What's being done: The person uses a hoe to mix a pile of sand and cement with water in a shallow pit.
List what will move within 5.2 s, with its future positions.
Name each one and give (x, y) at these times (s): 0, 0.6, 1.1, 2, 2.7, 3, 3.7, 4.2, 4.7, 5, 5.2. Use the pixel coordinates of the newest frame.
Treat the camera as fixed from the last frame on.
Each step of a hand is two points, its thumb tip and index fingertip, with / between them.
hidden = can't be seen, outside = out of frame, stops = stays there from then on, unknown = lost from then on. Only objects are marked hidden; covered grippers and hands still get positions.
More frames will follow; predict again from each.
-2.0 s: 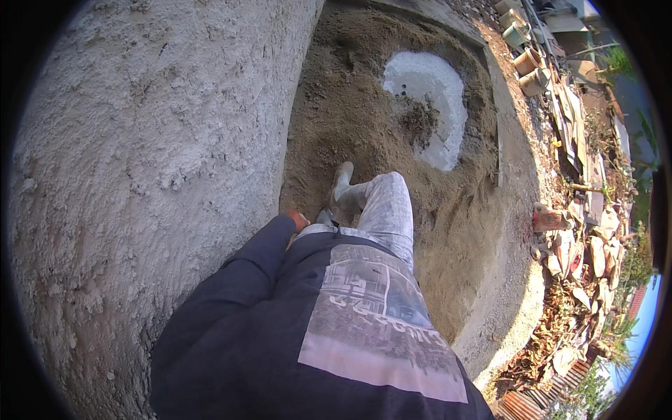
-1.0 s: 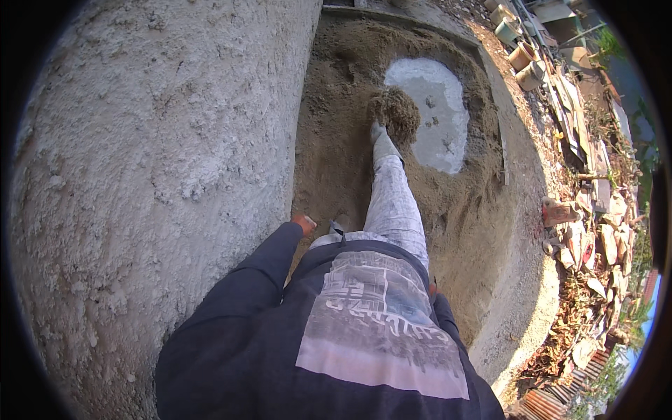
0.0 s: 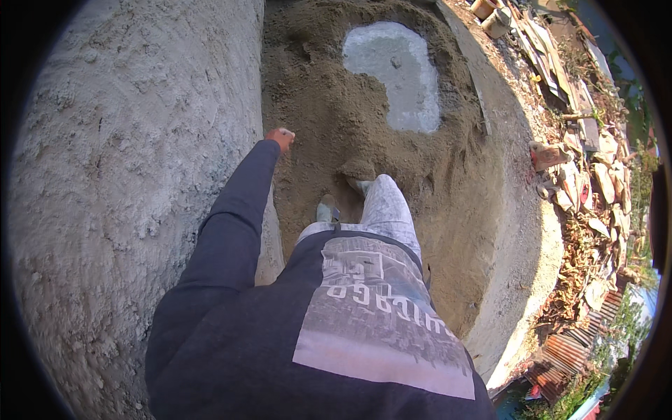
wooden-handled hoe: hidden hidden hidden (415, 270) (419, 287) (432, 287) (433, 285) (438, 283) (437, 286) stops
left hand: (307, 138)/(305, 143) (300, 249)/(293, 249) (302, 156)/(303, 159) (299, 200)/(299, 203) (405, 198)/(400, 198) (404, 217)/(399, 215) (474, 212)/(471, 205) (460, 227)/(455, 222) (469, 214)/(465, 209) (479, 225)/(475, 219) (471, 226)/(467, 221)
right hand: (423, 287)/(428, 287) (430, 288)/(435, 287) (431, 268)/(435, 266) (417, 287)/(425, 290) (414, 302)/(417, 309) (425, 301)/(428, 304) (425, 294)/(424, 295) (432, 298)/(431, 299) stops

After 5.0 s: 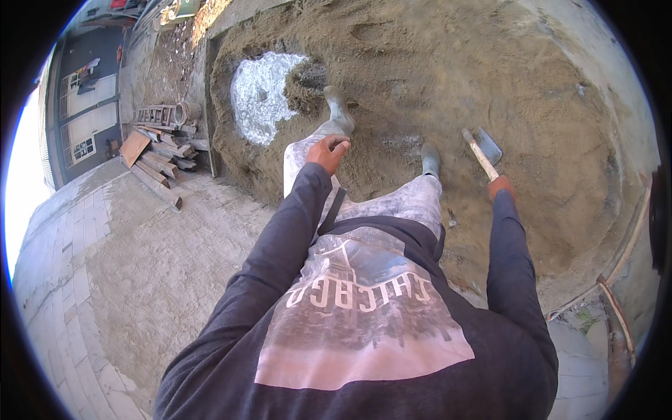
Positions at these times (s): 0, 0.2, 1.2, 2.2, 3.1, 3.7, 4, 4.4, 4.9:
wooden-handled hoe: (484, 162) (491, 162) (454, 171) (493, 135) (495, 126) (506, 83) (484, 19) outside outside
left hand: (346, 143)/(345, 139) (349, 153)/(349, 150) (289, 200)/(291, 199) (343, 70)/(347, 73) (390, 52)/(387, 53) (342, 53)/(344, 57) (332, 87)/(335, 91) (336, 60)/(340, 66) outside
right hand: (495, 183)/(500, 183) (497, 183)/(504, 182) (448, 192)/(459, 193) (502, 155)/(507, 156) (506, 155)/(508, 155) (521, 95)/(527, 96) (499, 24)/(507, 25) outside outside

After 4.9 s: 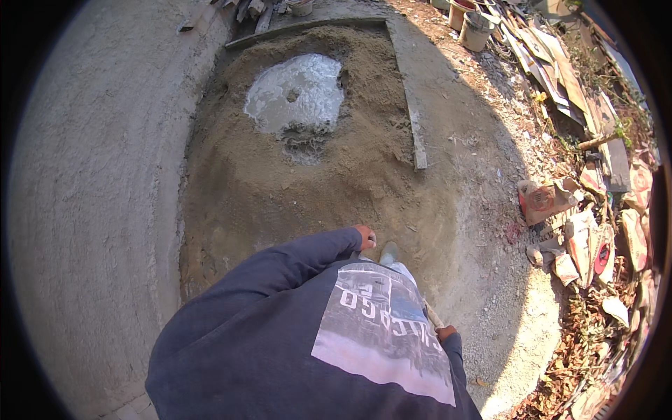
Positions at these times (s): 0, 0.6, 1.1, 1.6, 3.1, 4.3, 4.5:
wooden-handled hoe: (434, 317) (449, 282) (427, 248) (403, 247) (365, 159) (385, 211) (359, 191)
left hand: (381, 241)/(379, 235) (354, 275)/(342, 276) (363, 225)/(363, 220) (387, 258)/(385, 248) (330, 146)/(333, 144) (352, 195)/(355, 195) (324, 171)/(329, 170)
right hand: (444, 329)/(446, 335) (448, 297)/(451, 299) (428, 262)/(431, 266) (391, 258)/(394, 262) (382, 164)/(381, 166) (401, 214)/(401, 218) (373, 196)/(373, 198)

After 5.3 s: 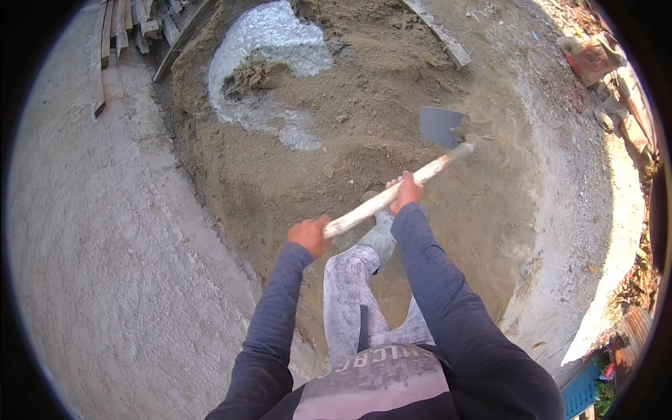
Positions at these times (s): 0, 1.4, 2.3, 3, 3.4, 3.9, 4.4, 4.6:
wooden-handled hoe: (399, 191) (291, 149) (377, 206) (280, 190) (413, 281) (368, 228) (195, 165) (264, 198)
left hand: (327, 238)/(322, 224) (196, 164)/(203, 154) (322, 205)/(326, 199) (201, 208)/(204, 203) (370, 290)/(373, 283) (319, 229)/(324, 223) (110, 184)/(115, 179) (171, 216)/(175, 208)
right hand: (403, 171)/(403, 176) (313, 133)/(310, 135) (391, 196)/(389, 196) (303, 170)/(301, 171) (431, 268)/(427, 269) (382, 218)/(383, 216) (220, 146)/(224, 143) (265, 184)/(267, 185)

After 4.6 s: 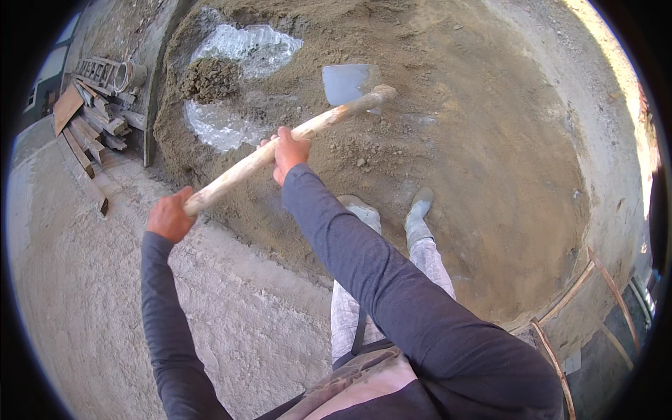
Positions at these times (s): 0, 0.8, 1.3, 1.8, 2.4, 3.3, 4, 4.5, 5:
wooden-handled hoe: (294, 136) (374, 173) (231, 164) (416, 227) (351, 209) (370, 236) (330, 227) (166, 181) (445, 182)
left hand: (196, 210)/(197, 197) (316, 191)/(321, 181) (134, 210)/(138, 203) (370, 250)/(372, 244) (299, 214)/(301, 208) (296, 253)/(297, 247) (278, 226)/(281, 221) (106, 207)/(106, 205) (322, 331)/(321, 326)
right hand: (289, 127)/(291, 132) (386, 164)/(384, 165) (235, 148)/(234, 151) (432, 210)/(430, 213) (367, 195)/(366, 196) (378, 221)/(376, 224) (347, 216)/(345, 217) (194, 156)/(194, 158) (433, 179)/(441, 174)

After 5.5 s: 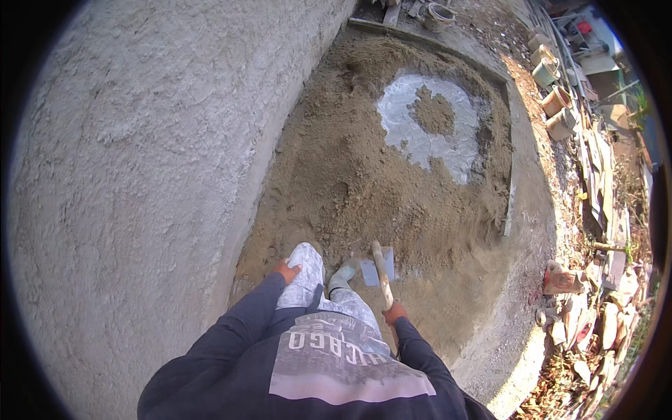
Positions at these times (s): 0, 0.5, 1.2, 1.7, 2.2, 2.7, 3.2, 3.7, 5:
wooden-handled hoe: (386, 292) (298, 274) (329, 238) (408, 186) (327, 251) (346, 230) (429, 160) (296, 235) (390, 160)
left hand: (301, 265)/(289, 260) (295, 283)/(304, 289) (324, 236)/(327, 238) (413, 175)/(415, 178) (329, 243)/(330, 247) (351, 224)/(351, 227) (440, 151)/(441, 154) (285, 242)/(287, 244) (400, 151)/(400, 155)
right hand: (382, 312)/(391, 310) (323, 294)/(327, 282) (362, 225)/(359, 218) (464, 178)/(453, 164) (368, 247)/(367, 245) (379, 227)/(380, 226) (486, 171)/(482, 160) (318, 210)/(315, 211) (452, 178)/(450, 168)

